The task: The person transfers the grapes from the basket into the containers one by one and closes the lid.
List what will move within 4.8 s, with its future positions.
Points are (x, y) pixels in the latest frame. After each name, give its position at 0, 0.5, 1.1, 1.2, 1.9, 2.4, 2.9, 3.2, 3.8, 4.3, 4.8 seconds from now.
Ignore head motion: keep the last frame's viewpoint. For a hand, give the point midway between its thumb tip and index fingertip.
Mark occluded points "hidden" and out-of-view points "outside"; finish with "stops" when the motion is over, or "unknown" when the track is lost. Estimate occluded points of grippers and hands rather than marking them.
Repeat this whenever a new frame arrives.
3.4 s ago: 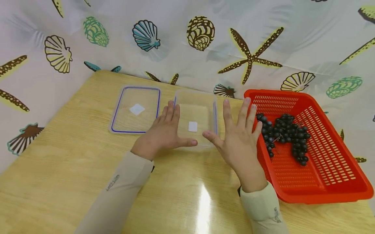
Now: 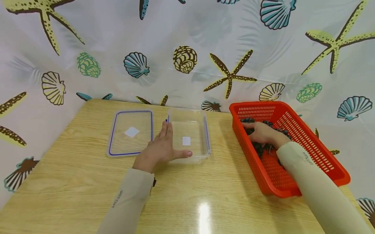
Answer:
bunch of dark grapes: (256, 140) (256, 135) (257, 133) (258, 131) (243, 123) (231, 119) (215, 120) (208, 122) (195, 126) (188, 133) (182, 134)
right hand: (225, 129) (231, 124) (233, 120) (234, 119) (220, 113) (207, 110) (194, 110) (188, 111) (176, 112) (170, 119) (165, 121)

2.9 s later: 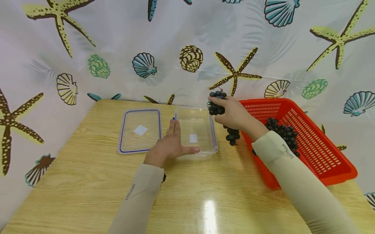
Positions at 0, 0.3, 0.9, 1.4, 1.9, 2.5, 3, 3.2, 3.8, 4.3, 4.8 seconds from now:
bunch of dark grapes: (223, 115) (217, 118) (204, 123) (197, 130) (191, 132) (189, 133) (188, 130) (187, 131) (187, 127) stops
right hand: (201, 108) (194, 109) (183, 110) (177, 117) (172, 120) (171, 119) (172, 128) (174, 130) (173, 140) (172, 135) (175, 133)

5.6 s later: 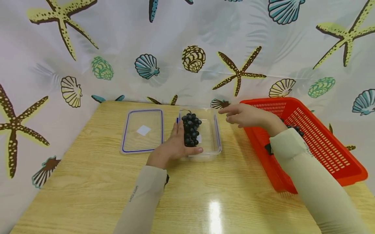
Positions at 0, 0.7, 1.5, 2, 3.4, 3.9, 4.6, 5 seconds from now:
bunch of dark grapes: (276, 132) (276, 132) (275, 135) (270, 134) (264, 133) (264, 133) (265, 126) (268, 121)
right hand: (210, 117) (247, 115) (248, 125) (247, 124) (238, 133) (242, 134) (242, 124) (243, 118)

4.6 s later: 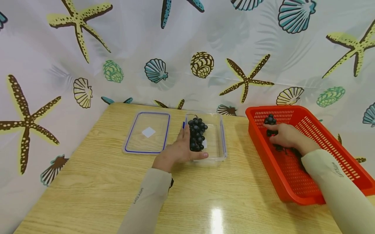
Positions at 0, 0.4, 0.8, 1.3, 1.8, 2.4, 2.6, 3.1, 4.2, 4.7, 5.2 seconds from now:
bunch of dark grapes: (273, 133) (276, 127) (265, 119) (238, 115) (221, 118) (211, 127) (210, 128) (211, 131) (212, 140) (212, 135) (212, 135)
right hand: (248, 130) (250, 124) (241, 116) (217, 112) (201, 114) (193, 120) (192, 122) (190, 124) (194, 121) (227, 108) (255, 119)

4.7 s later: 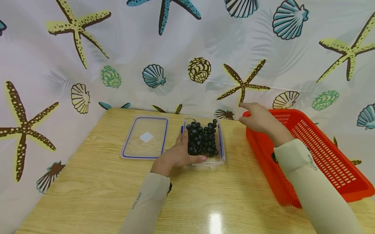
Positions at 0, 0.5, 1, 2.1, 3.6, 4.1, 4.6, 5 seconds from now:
bunch of dark grapes: (299, 158) (299, 158) (299, 158) (300, 159) (298, 164) (292, 152) (288, 144) (281, 138)
right hand: (224, 112) (252, 123) (261, 139) (254, 135) (265, 149) (260, 136) (257, 129) (253, 122)

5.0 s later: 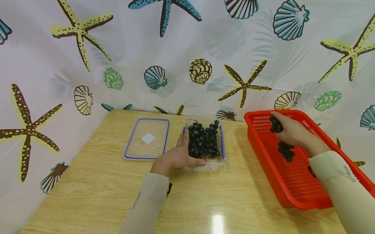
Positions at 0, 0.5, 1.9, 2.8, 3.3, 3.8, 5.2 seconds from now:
bunch of dark grapes: (282, 139) (273, 131) (209, 127) (202, 143) (200, 146) stops
right hand: (254, 123) (248, 114) (195, 117) (191, 137) (192, 138) (193, 142) (193, 135)

